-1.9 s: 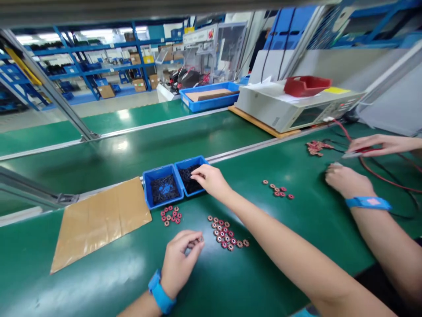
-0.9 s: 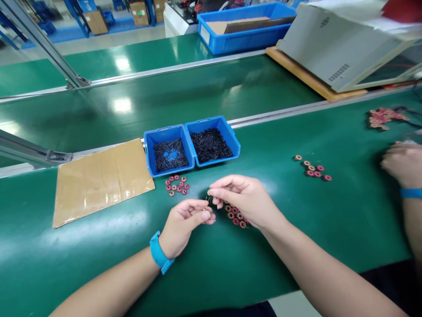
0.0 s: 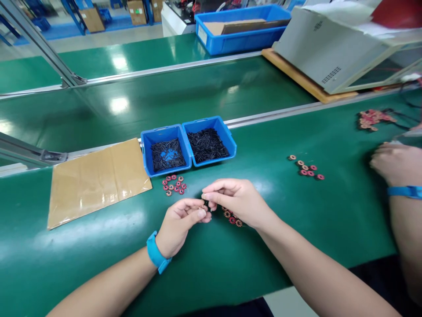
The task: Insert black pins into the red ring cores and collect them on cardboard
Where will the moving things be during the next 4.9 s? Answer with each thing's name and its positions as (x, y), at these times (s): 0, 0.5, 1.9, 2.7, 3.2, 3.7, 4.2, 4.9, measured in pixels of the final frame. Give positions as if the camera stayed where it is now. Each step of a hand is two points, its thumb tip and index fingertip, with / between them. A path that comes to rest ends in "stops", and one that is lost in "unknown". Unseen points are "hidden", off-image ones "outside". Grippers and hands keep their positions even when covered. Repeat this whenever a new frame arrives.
red ring core with copper winding: (204, 209) (204, 208) (203, 206) (202, 206) (201, 204) (199, 207) (201, 206) (206, 221)
small black pin: (205, 201) (205, 202) (205, 201) (202, 202) hidden hidden hidden (208, 218)
left hand: (206, 211)/(203, 206) (204, 211)/(203, 204) (206, 211)/(204, 203) (205, 209)/(204, 202) (201, 207)/(202, 200) (201, 206)/(204, 200) (202, 208)/(205, 201) (213, 229)/(210, 220)
right hand: (203, 198)/(204, 194) (207, 197)/(204, 202) (211, 196)/(202, 198) (205, 198)/(200, 204) (202, 200)/(200, 205) (203, 202)/(199, 206) (208, 198)/(204, 207) (229, 174)/(226, 173)

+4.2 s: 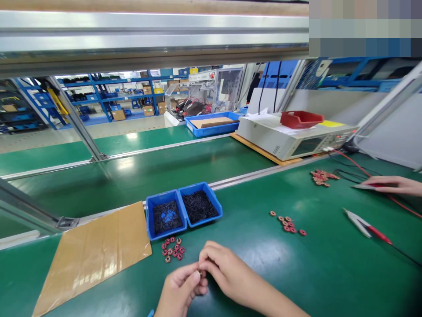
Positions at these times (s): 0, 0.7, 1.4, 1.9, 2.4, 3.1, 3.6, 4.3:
red ring core with copper winding: (200, 272) (207, 293) hidden hidden hidden hidden hidden hidden
red ring core with copper winding: hidden hidden hidden (215, 256) (202, 280) (197, 271) stops
small black pin: hidden hidden hidden hidden (206, 248) (199, 259) (200, 257) (200, 261)
left hand: (200, 273)/(204, 266) (214, 303)/(211, 293) (205, 290)/(203, 289) (215, 260)/(218, 253) (205, 289)/(207, 276) (196, 273)/(198, 263) (195, 272)/(198, 266) (195, 272)/(198, 267)
right hand: (205, 263)/(202, 274) (215, 235)/(216, 234) (222, 228)/(223, 225) (226, 224)/(226, 221) (207, 247)/(209, 243) (202, 254)/(205, 251) (204, 253)/(208, 252) (200, 255)/(205, 255)

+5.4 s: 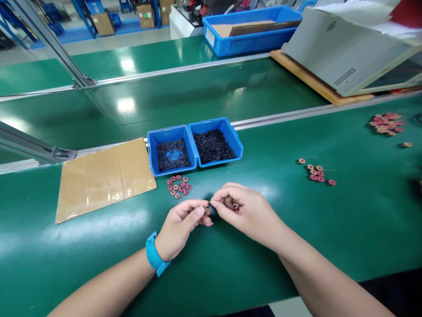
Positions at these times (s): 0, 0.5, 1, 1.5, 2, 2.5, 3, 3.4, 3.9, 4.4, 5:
red ring core with copper winding: (206, 211) (204, 207) (206, 205) (187, 222) (180, 199) stops
red ring core with copper winding: hidden hidden hidden hidden hidden (228, 207) (212, 224) (211, 217) (211, 224) (209, 223) (204, 220)
small black pin: (210, 203) (204, 202) (208, 201) (188, 219) hidden hidden hidden hidden hidden hidden hidden
left hand: (204, 209)/(208, 206) (201, 206)/(207, 200) (204, 212)/(205, 200) (189, 225)/(191, 220) (190, 217)/(183, 220) (231, 212)/(233, 204) (213, 230)/(217, 225) (215, 224)/(217, 216) (209, 231)/(214, 221) (212, 231)/(215, 219) (211, 230)/(210, 218)
right hand: (215, 202)/(215, 209) (212, 203)/(201, 203) (227, 184)/(218, 179) (249, 166)/(244, 164) (253, 166)/(248, 163) (254, 161)/(247, 160) (247, 162)/(242, 161) (239, 166)/(234, 165) (235, 166)/(229, 165) (232, 169)/(226, 168) (230, 189)/(224, 189)

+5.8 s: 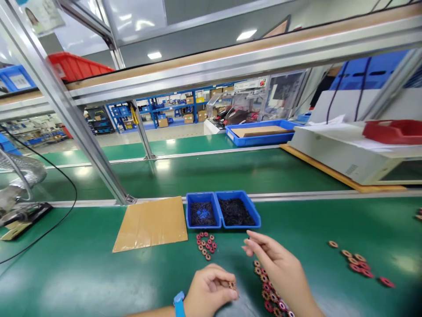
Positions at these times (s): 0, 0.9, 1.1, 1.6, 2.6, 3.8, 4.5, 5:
red ring core with copper winding: (232, 285) (229, 271) (229, 272) (228, 270) (228, 270) (230, 267) hidden hidden
left hand: (238, 297)/(236, 284) (231, 274)/(232, 268) (231, 274)/(232, 268) (230, 272)/(231, 269) (231, 274)/(231, 269) (232, 275)/(232, 267) (247, 296)/(242, 293) (260, 294)/(259, 288)
right hand: (248, 240)/(244, 234) (240, 252)/(238, 252) (236, 255)/(235, 255) (235, 258)/(234, 260) (239, 264)/(232, 260) (255, 248)/(248, 240) (264, 238)/(261, 234) (259, 239)/(256, 235)

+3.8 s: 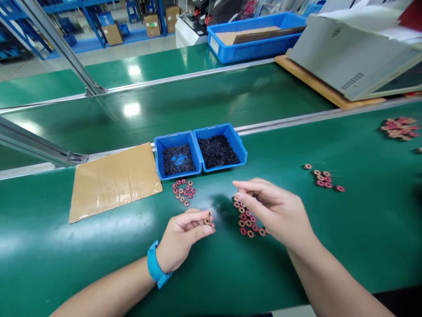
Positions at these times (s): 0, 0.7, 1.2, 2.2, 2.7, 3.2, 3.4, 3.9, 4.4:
red ring core with copper winding: hidden hidden (234, 224) (216, 213) (216, 213) (214, 212) (214, 210) stops
left hand: (212, 231)/(211, 218) (223, 233)/(219, 230) (237, 230)/(236, 225) (221, 218)/(220, 209) (221, 218)/(220, 210) (219, 216)/(217, 209) (219, 215)/(217, 208) (219, 215)/(216, 207) (217, 213)/(216, 203)
right hand: (239, 195)/(232, 187) (252, 182)/(248, 178) (245, 183)/(242, 179) (223, 198)/(222, 195) (224, 199)/(222, 196) (226, 199)/(215, 203) (227, 197)/(217, 194) (224, 203)/(218, 202) (222, 209)/(210, 206)

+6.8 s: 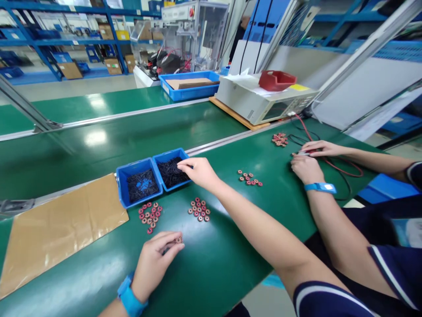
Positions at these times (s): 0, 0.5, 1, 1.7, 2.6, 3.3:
red ring core with copper winding: (178, 240) hidden hidden (171, 234) stops
small black pin: (178, 166) (181, 192) (201, 171) (175, 222) stops
right hand: (179, 167)/(175, 168) (180, 195)/(177, 193) (200, 174)/(201, 173) (179, 220)/(180, 218) (179, 216)/(175, 224) (179, 216)/(176, 223)

